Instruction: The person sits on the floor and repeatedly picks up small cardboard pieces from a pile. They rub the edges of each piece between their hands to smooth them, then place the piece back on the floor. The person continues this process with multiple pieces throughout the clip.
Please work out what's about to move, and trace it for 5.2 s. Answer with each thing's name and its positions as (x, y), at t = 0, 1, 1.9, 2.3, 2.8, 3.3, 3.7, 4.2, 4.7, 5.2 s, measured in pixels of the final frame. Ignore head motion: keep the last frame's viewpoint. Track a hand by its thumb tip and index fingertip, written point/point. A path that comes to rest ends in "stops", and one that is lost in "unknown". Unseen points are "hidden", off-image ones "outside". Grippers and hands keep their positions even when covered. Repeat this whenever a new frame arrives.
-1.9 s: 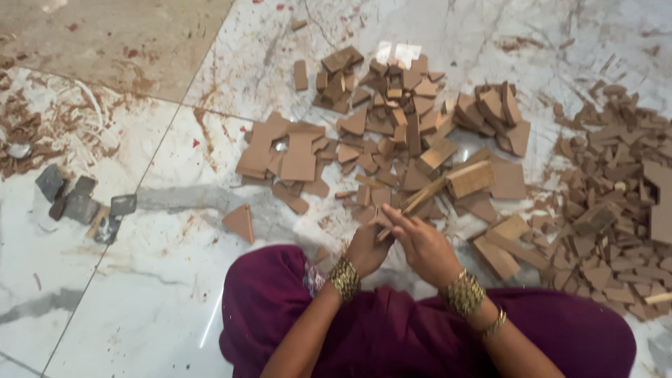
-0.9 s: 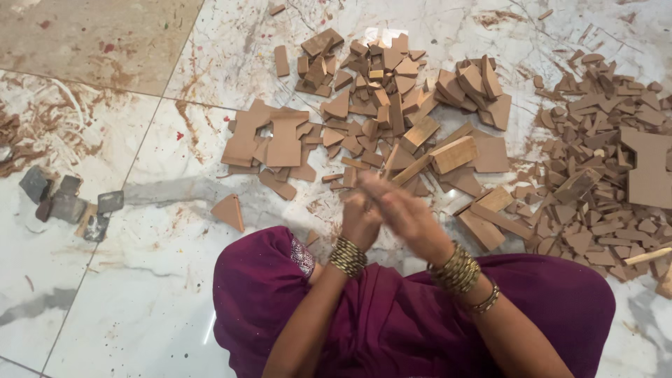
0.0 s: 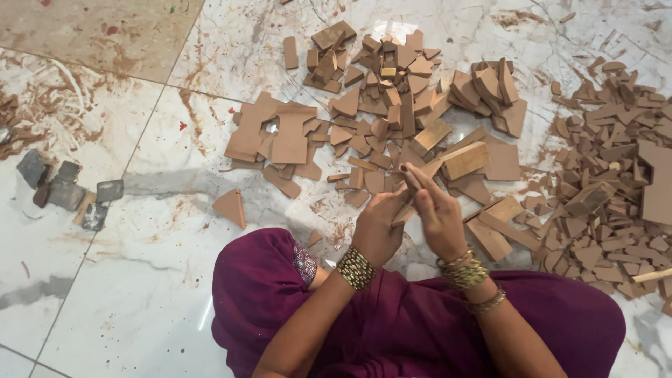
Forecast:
dark folded sandpaper: (410, 177) (392, 177) (377, 193) (373, 182) (413, 140) (509, 72) (469, 136) (538, 180) (525, 166) (530, 165)
flat brown notched cardboard piece: (416, 191) (335, 158) (245, 121) (248, 122) (254, 128) stops
flat brown notched cardboard piece: hidden hidden hidden hidden hidden hidden (485, 115) (484, 115) (484, 119) (441, 102)
left hand: (397, 216)/(406, 189) (322, 160)/(330, 168) (241, 139)/(239, 146) (265, 143)/(234, 144) (308, 168)/(279, 143) (316, 170)/(292, 144) (345, 173)/(325, 144) (440, 151)/(456, 120) (460, 134)/(477, 92) (428, 123)/(420, 82)
right hand: (418, 191)/(411, 166) (398, 187)/(393, 169) (374, 200)/(390, 181) (375, 179)/(377, 184) (412, 159)/(421, 145) (490, 73)/(509, 70) (451, 154)/(460, 136) (513, 189)/(530, 194) (506, 171)/(513, 177) (508, 172)/(521, 178)

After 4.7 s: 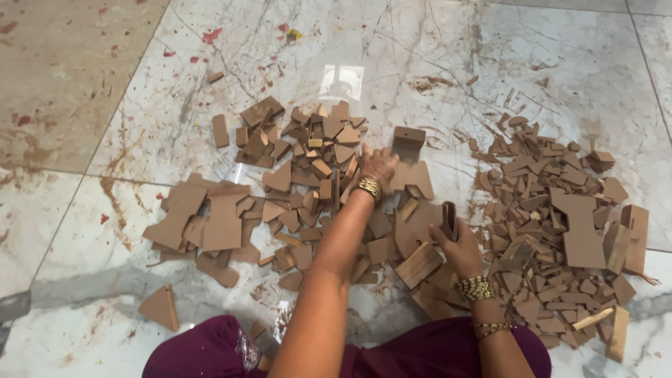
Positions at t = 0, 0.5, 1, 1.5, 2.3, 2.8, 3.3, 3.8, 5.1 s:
dark folded sandpaper: (449, 220) (454, 219) (412, 223) (400, 233) (324, 260) (315, 274) (309, 271) (308, 272) (411, 221)
flat brown notched cardboard piece: (407, 176) (361, 170) (364, 264) (350, 288) (330, 267) (330, 265) (327, 268) (316, 279) (378, 282)
left hand: (389, 190)/(399, 150) (354, 187)/(340, 150) (348, 291)/(353, 274) (352, 308)/(353, 269) (328, 295)/(331, 275) (327, 280)/(328, 259) (326, 289)/(328, 273) (330, 273)/(326, 250) (367, 306)/(374, 273)
right hand: (432, 227)/(441, 231) (436, 227)/(449, 230) (393, 225)/(384, 232) (386, 235)/(377, 234) (328, 274)/(321, 250) (325, 283)/(315, 275) (320, 281)/(309, 266) (318, 273)/(318, 259) (426, 224)/(405, 210)

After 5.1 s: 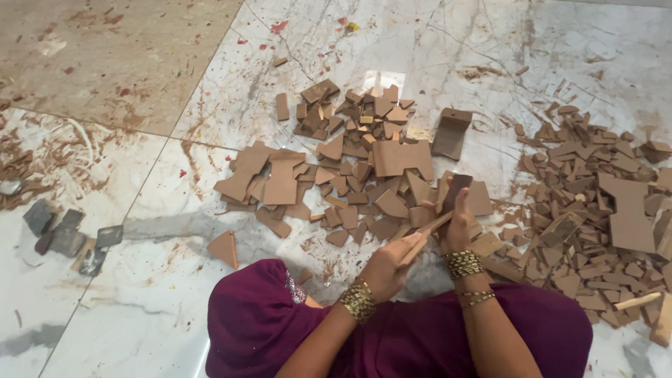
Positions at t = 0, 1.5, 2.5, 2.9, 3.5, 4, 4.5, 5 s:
dark folded sandpaper: (456, 192) (390, 199) (410, 203) (432, 213) (441, 197) (377, 219) (387, 206) (391, 209)
flat brown notched cardboard piece: (425, 232) (388, 227) (389, 217) (388, 215) (390, 231) (390, 205) (401, 209) (397, 222)
left hand: (411, 258)/(419, 230) (393, 225)/(391, 229) (397, 216)/(404, 204) (396, 204)/(401, 190) (373, 237)/(384, 233) (385, 228)/(389, 215) (391, 235)/(392, 218) (386, 227)/(390, 216)
right hand: (470, 193)/(450, 183) (386, 213)/(385, 185) (415, 195)/(398, 197) (442, 203)/(423, 201) (424, 215)/(428, 182) (383, 228)/(377, 202) (399, 213)/(386, 196) (401, 220)/(376, 218)

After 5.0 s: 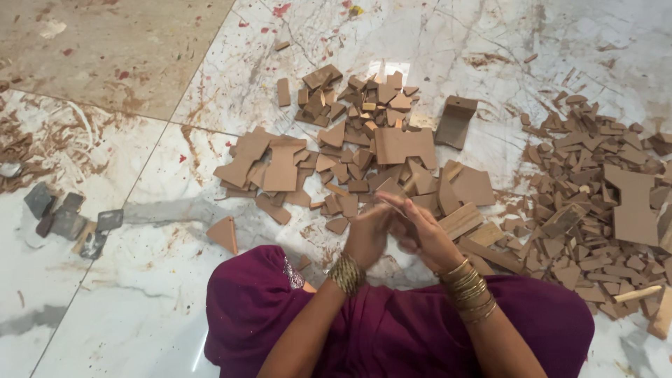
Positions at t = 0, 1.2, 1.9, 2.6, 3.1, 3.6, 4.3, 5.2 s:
dark folded sandpaper: (391, 196) (403, 189) (432, 178) (425, 187) (452, 190) (439, 193) (369, 211) (415, 201)
flat brown notched cardboard piece: (397, 210) (404, 201) (418, 197) (396, 205) (395, 202) (385, 221) (384, 199) (381, 209)
left hand: (386, 215)/(390, 204) (400, 216)/(404, 201) (400, 222)/(410, 201) (386, 210)/(392, 216) (375, 203)/(384, 213) (377, 210)/(381, 196) (405, 221)/(403, 209) (373, 187)/(374, 182)
right hand: (401, 208)/(375, 206) (415, 196)/(412, 171) (426, 186)/(424, 164) (415, 190)/(423, 164) (460, 181)/(441, 184) (420, 217)/(429, 170) (379, 220)/(380, 188) (423, 197)/(409, 183)

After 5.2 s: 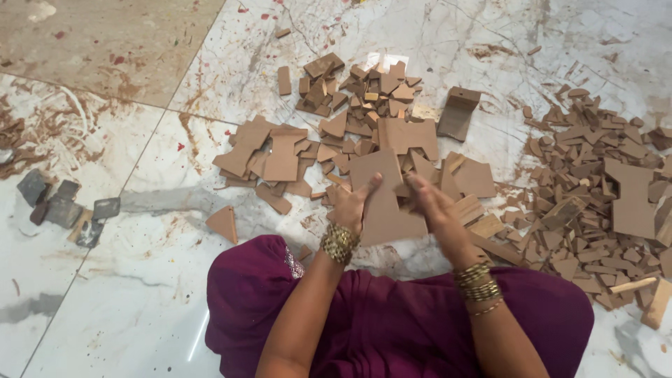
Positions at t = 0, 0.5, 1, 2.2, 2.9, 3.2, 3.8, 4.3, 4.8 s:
dark folded sandpaper: (417, 192) (408, 176) (405, 178) (433, 194) (441, 183) (451, 173) (350, 185) (377, 187) (421, 162)
flat brown notched cardboard piece: (382, 200) (389, 214) (389, 208) (414, 234) (376, 191) (330, 172) (355, 171) (358, 192) (358, 178)
left hand: (376, 177)/(376, 173) (383, 189)/(386, 179) (387, 187)/(391, 182) (411, 273)/(410, 224) (356, 181)/(371, 171) (318, 168)/(326, 156) (329, 171)/(352, 163) (329, 181)/(354, 179) (348, 188)/(349, 175)
right hand: (425, 188)/(411, 174) (412, 189)/(409, 163) (411, 182)/(407, 159) (419, 198)/(408, 200) (446, 172)/(435, 175) (464, 157)/(436, 169) (358, 196)/(360, 170) (380, 196)/(384, 176) (421, 168)/(419, 163)

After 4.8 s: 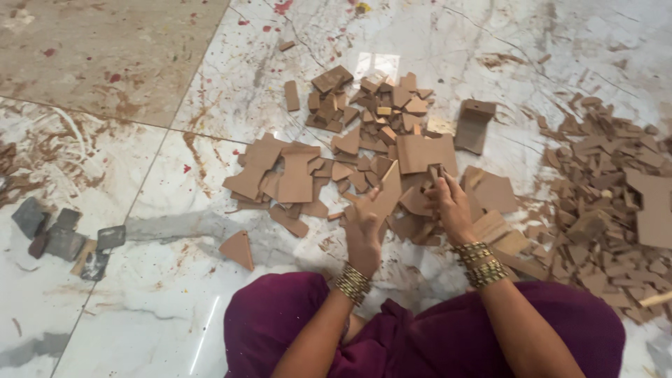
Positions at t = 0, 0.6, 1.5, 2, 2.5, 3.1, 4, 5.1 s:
dark folded sandpaper: (438, 176) (445, 196) (398, 235) (405, 204) (403, 203) (406, 193) (391, 196) (459, 197)
flat brown notched cardboard piece: (380, 200) (420, 205) (400, 255) (384, 221) (380, 223) (384, 214) (383, 208) (397, 206)
left hand: (372, 211)/(370, 196) (433, 261)/(427, 218) (406, 260)/(407, 253) (386, 231)/(389, 209) (387, 234)/(390, 220) (388, 226)/(390, 200) (383, 228)/(384, 207) (381, 215)/(387, 188)
right hand: (439, 183)/(436, 177) (427, 206)/(424, 193) (412, 255)/(384, 223) (412, 213)/(409, 193) (399, 218)/(399, 187) (409, 216)/(412, 180) (392, 220)/(387, 186) (473, 194)/(450, 195)

